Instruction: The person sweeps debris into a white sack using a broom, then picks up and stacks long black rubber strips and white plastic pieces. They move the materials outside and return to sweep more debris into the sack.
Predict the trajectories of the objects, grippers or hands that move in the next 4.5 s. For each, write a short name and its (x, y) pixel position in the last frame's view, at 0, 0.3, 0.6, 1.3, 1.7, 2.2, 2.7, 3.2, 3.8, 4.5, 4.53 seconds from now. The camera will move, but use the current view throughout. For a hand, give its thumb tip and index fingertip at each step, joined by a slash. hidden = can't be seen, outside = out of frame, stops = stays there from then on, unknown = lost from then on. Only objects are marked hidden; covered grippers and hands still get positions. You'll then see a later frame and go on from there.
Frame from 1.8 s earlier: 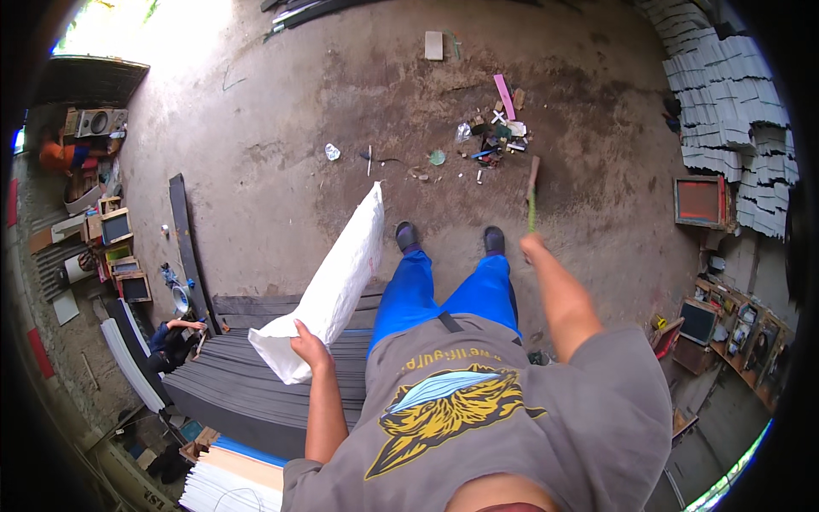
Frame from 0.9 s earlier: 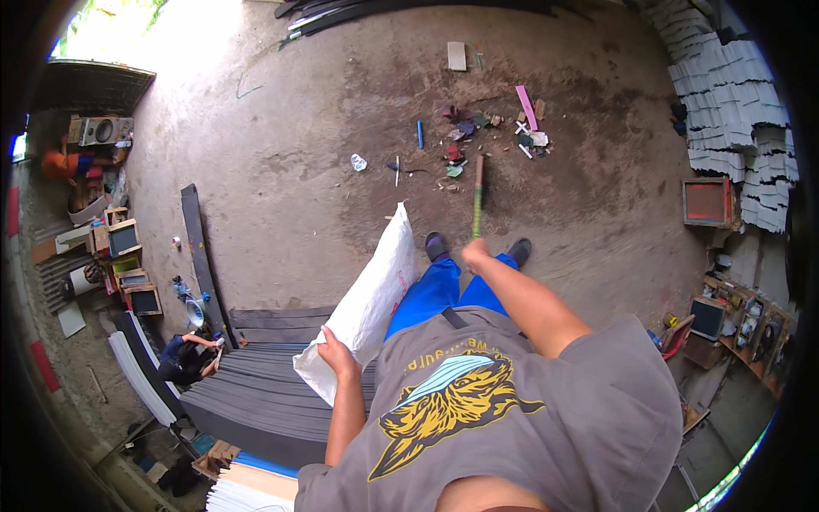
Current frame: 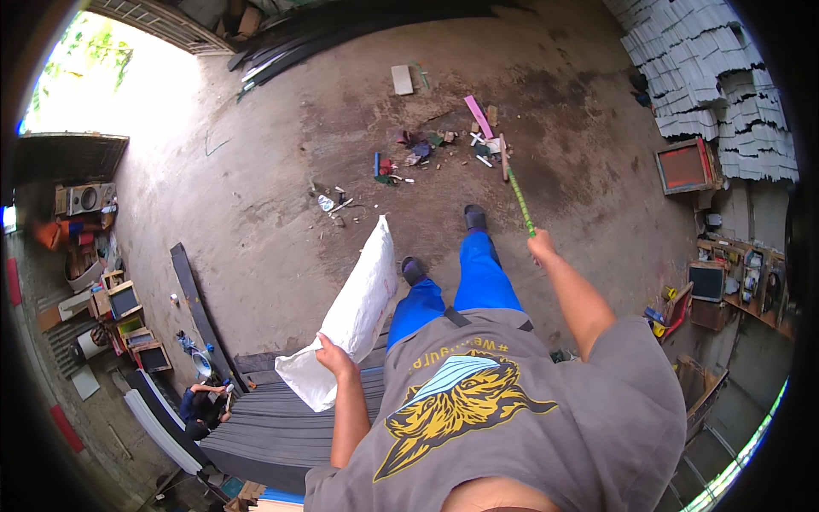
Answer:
green-handled broom: (516, 189) (541, 173) (483, 165) (554, 130) (486, 123) (495, 126) (475, 138) (444, 175) (419, 176) (451, 192) (448, 193)
white woven sack: (353, 314) (377, 291) (393, 286) (405, 275) (411, 278) (407, 280) (395, 280) (368, 292) (340, 311) (348, 306) (348, 307)
pile of mixed debris: (422, 151) (422, 151) (426, 147) (407, 157) (407, 157) (407, 157) (407, 157) (403, 161) (393, 165) (331, 179) (331, 179)
pink scrap strip: (479, 116) (479, 116) (481, 103) (533, 54) (533, 54) (533, 54) (533, 54) (422, 132) (390, 140) (326, 146) (326, 146)
left hand: (317, 333)/(329, 332) (325, 338)/(340, 337) (350, 329)/(355, 325) (363, 334)/(362, 332) (365, 334)/(371, 334) (364, 342)/(365, 340) (348, 331)/(355, 329) (318, 334)/(330, 332) (305, 343)/(317, 339) (304, 351)/(317, 347) (304, 351)/(317, 347)
right hand: (533, 240)/(532, 232) (536, 207)/(538, 207) (484, 214)/(485, 213) (554, 166)/(555, 167) (510, 173)/(508, 164) (493, 170)/(495, 167) (508, 197)/(503, 180) (450, 221)/(451, 211) (417, 224)/(420, 224) (454, 246)/(458, 235) (448, 247)/(452, 238)

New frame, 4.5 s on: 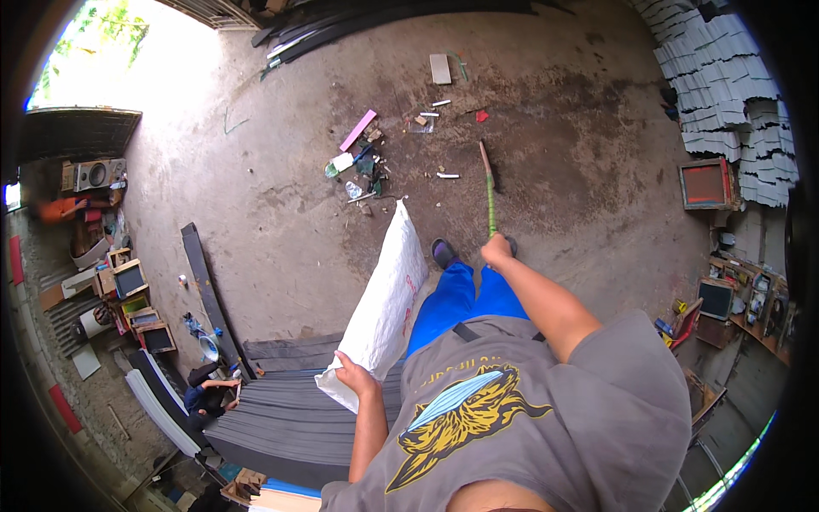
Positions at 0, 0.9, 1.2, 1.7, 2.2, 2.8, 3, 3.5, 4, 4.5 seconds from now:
green-handled broom: (490, 192) (510, 233) (439, 233) (337, 189) (451, 198) (520, 165) (521, 139) (495, 117) (437, 109) (525, 73)
white woven sack: (384, 305) (354, 342) (332, 336) (310, 326) (305, 323) (325, 302) (344, 286) (375, 245) (385, 220) (374, 221)
pile of mixed debris: (362, 166) (362, 166) (362, 166) (333, 157) (327, 148) stops
left hand: (336, 351)/(348, 346) (308, 367)/(321, 363) (289, 366)/(302, 365) (271, 362)/(285, 359) (273, 341)/(287, 338) (278, 324)/(297, 326) (288, 319)/(308, 320) (305, 298)/(324, 302) (318, 268)/(333, 278) (319, 261)/(333, 271)
right hand: (487, 247)/(490, 238) (497, 282)/(500, 273) (411, 273)/(415, 272) (346, 236)/(347, 231) (469, 261)/(476, 247) (529, 211)/(525, 212) (525, 176)/(523, 179) (524, 173)/(518, 163) (472, 155)/(467, 148) (526, 106)/(526, 109)

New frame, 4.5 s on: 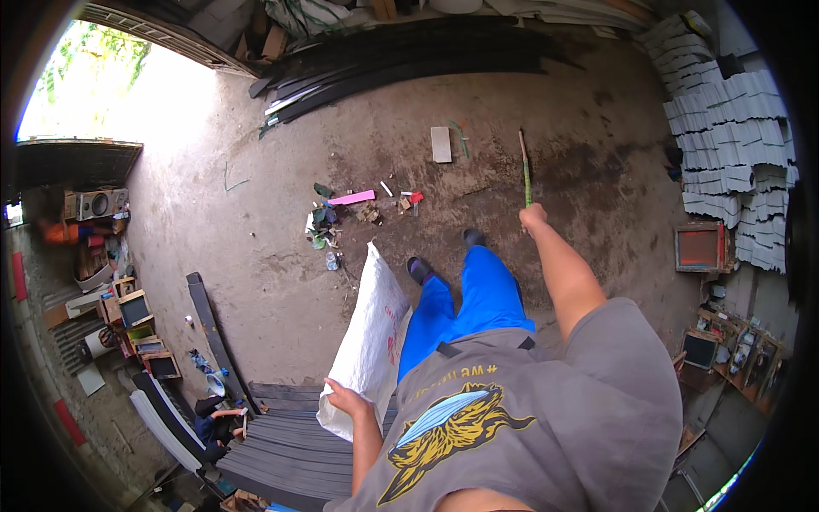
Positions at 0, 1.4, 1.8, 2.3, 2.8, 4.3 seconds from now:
green-handled broom: (526, 173) (438, 127) (417, 110) (478, 83) (392, 93) (404, 85)
white woven sack: (370, 339) (409, 271) (392, 279) (387, 263) (405, 226) (409, 218)
left hand: (325, 378)/(336, 379) (363, 340)/(378, 339) (352, 317)/(368, 314) (351, 321)/(366, 324) (369, 291)/(385, 292) (398, 272)/(406, 271)
right hand: (522, 212)/(522, 212) (446, 170)/(448, 169) (455, 146)/(448, 139) (478, 114)/(480, 116) (422, 119)/(422, 122) (421, 115)/(423, 116)

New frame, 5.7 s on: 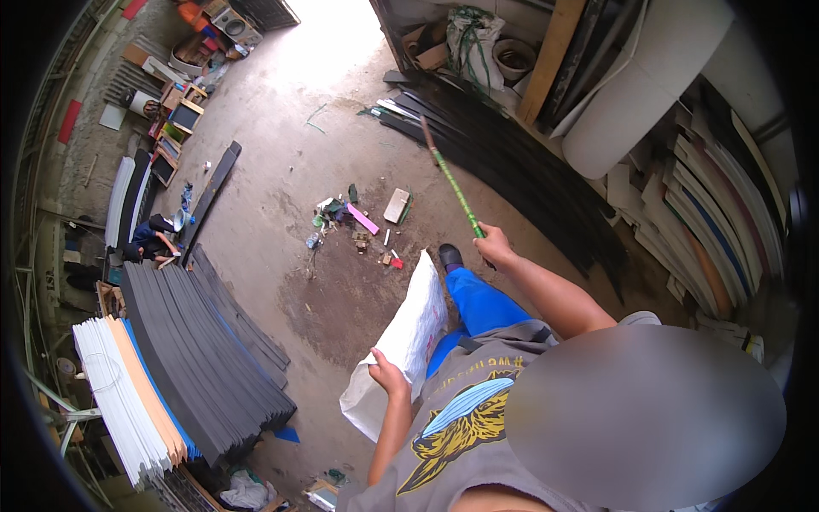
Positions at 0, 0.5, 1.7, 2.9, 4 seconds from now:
green-handled broom: (448, 175) (515, 255) (643, 369) (664, 473) (664, 483)
white woven sack: (403, 343) (435, 390) (567, 412) (694, 433) (686, 440)
left hand: (372, 349)/(385, 348) (449, 354)/(455, 362) (631, 405)/(617, 404) (679, 446)/(680, 445) (666, 452)/(673, 446)
right hand: (477, 241)/(479, 221) (531, 297)/(528, 278) (621, 405)/(620, 385) (651, 474)/(650, 474) (673, 449)/(681, 451)

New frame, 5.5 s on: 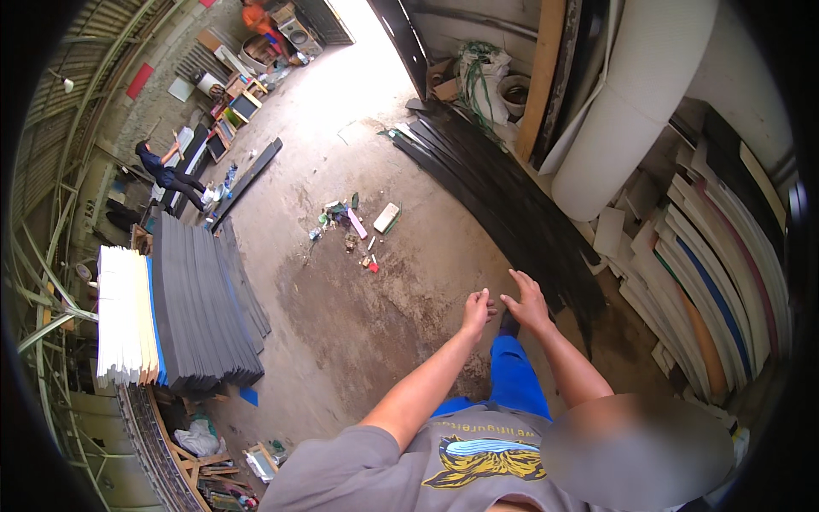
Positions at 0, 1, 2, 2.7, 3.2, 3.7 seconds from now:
long black rubber sheets: (509, 198) (509, 198) (486, 190) (486, 193) (482, 201) (477, 207)
left hand: (485, 288)/(489, 293) (466, 203)/(468, 212) (475, 210)/(465, 221) (475, 203)/(478, 208) (476, 210)/(477, 216) (472, 215)/(476, 219)
right hand: (505, 299)/(515, 270) (480, 204)/(489, 186) (509, 188)/(516, 177) (488, 212)/(489, 199) (510, 203)/(521, 189) (501, 210)/(498, 199)

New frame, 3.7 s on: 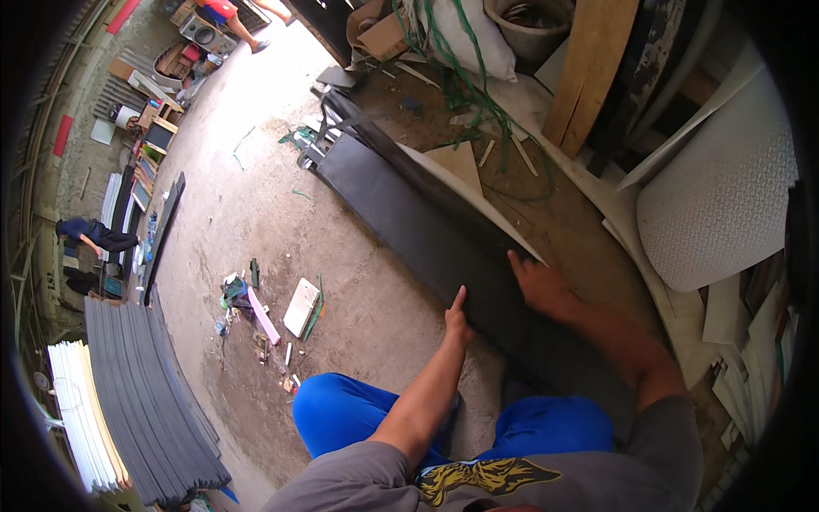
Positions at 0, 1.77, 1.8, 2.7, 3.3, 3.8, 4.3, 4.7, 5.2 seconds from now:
long black rubber sheets: (471, 260) (485, 235) (489, 234) (553, 207) (577, 207) (738, 275) hidden hidden hidden
left hand: (463, 287)/(472, 287) (482, 278)/(468, 284) (480, 278)/(469, 280) (558, 242)/(557, 238) (602, 252)/(589, 241) unknown
right hand: (527, 281)/(519, 253) (532, 236)/(547, 222) (536, 230)/(549, 219) (599, 251)/(612, 214) (685, 279)/(699, 226) unknown

